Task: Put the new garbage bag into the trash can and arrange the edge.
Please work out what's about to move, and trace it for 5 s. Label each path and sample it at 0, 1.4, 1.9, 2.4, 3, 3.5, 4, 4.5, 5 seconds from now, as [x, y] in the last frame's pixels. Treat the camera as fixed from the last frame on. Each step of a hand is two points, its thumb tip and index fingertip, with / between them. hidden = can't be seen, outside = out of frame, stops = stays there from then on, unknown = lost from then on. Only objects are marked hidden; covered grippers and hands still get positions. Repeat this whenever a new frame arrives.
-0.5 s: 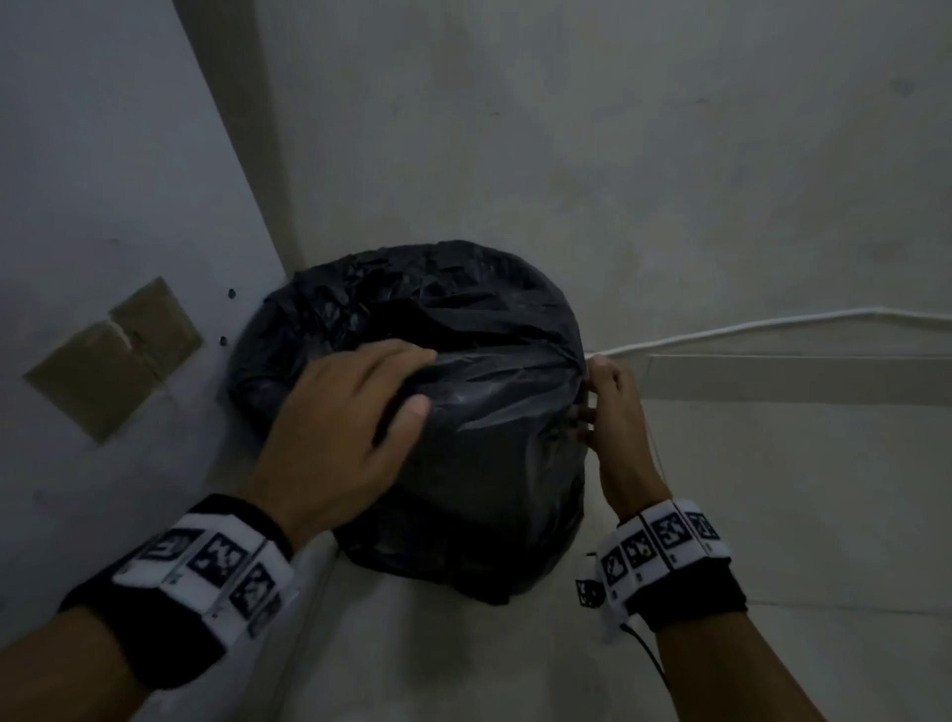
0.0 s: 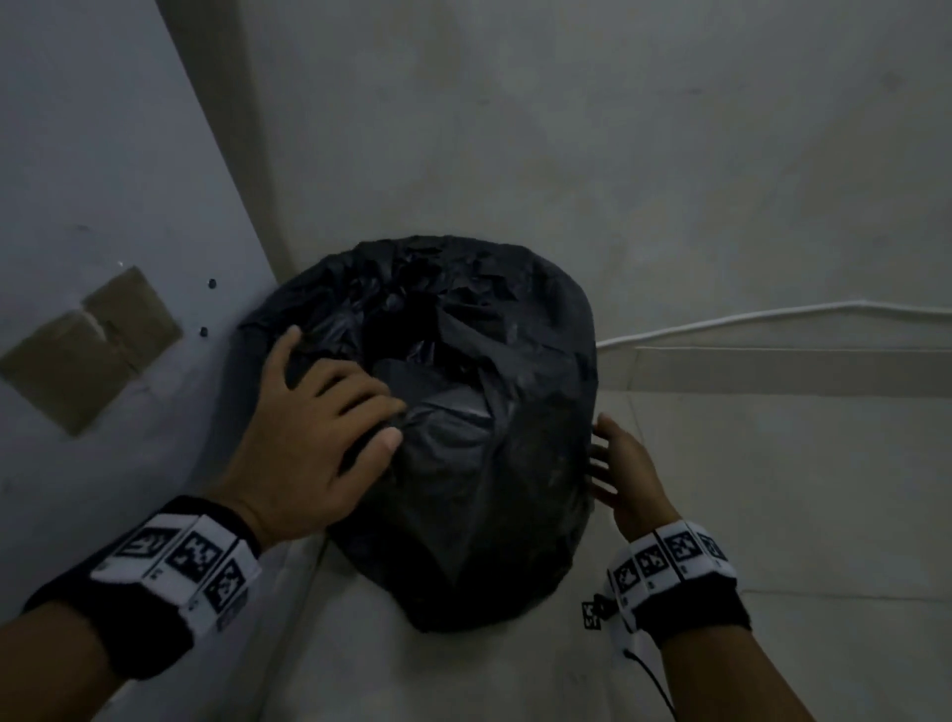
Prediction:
black garbage bag: [431, 417] [407, 405] [408, 418] [403, 415] [401, 409] [400, 409] [408, 415] [412, 412] [418, 399]
round trash can: [434, 439] [414, 428] [412, 440] [403, 438] [404, 431] [402, 430] [411, 435] [415, 432] [422, 422]
left hand: [393, 420]/[387, 419] [459, 425]/[441, 367] [371, 413]/[354, 421] [339, 367]/[348, 341] [431, 426]/[424, 385] [414, 417]/[392, 414] [326, 383]/[311, 415] [273, 349]/[235, 387] [295, 356]/[299, 370]
right hand: [600, 411]/[573, 426] [563, 487]/[584, 486] [554, 309]/[555, 280] [588, 359]/[607, 336] [538, 475]/[539, 478] [566, 466]/[581, 438] [541, 510]/[531, 518] [576, 428]/[572, 444] [535, 294]/[556, 332]

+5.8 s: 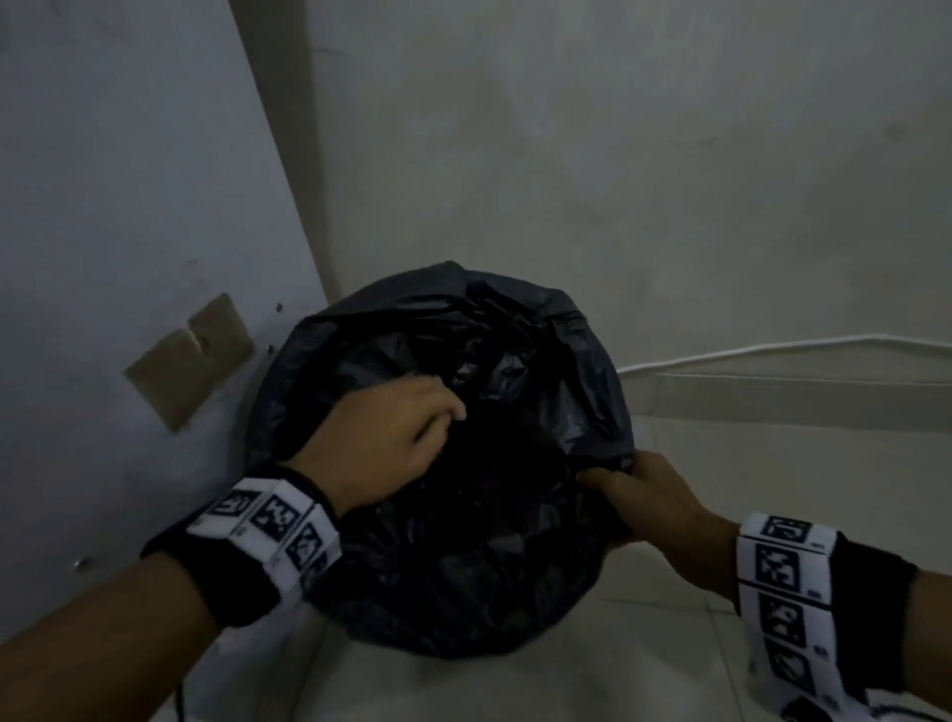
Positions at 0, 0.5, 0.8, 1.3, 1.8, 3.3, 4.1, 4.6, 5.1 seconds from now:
black garbage bag: [446, 454] [433, 466] [446, 467] [445, 492] [492, 432] [569, 472] [598, 473] [584, 475] [510, 429]
round trash can: [446, 464] [433, 477] [446, 477] [447, 501] [493, 444] [571, 488] [602, 488] [584, 486] [511, 442]
left hand: [455, 415]/[467, 416] [378, 551]/[370, 456] [460, 502]/[451, 459] [426, 586]/[415, 522] [359, 410]/[325, 336] [490, 343]/[477, 359] [498, 328]/[478, 345] [492, 326]/[473, 350] [418, 312]/[403, 330]
right hand: [578, 472]/[576, 474] [588, 461]/[588, 462] [603, 452]/[602, 452] [601, 475]/[582, 450] [617, 425]/[607, 399] [495, 486]/[491, 398] [509, 490]/[515, 426] unknown

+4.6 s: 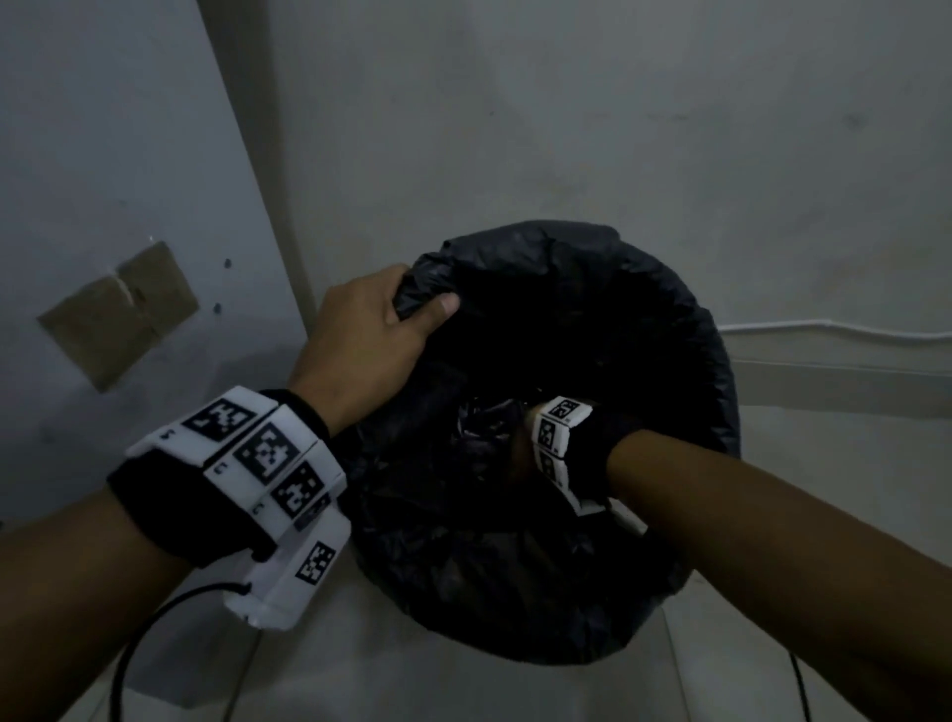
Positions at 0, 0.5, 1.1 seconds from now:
black garbage bag: [538, 439] [470, 397] [443, 385]
round trash can: [538, 450] [468, 407] [443, 404]
left hand: [452, 286]/[433, 312] [376, 270]/[361, 289] [318, 268]/[304, 289]

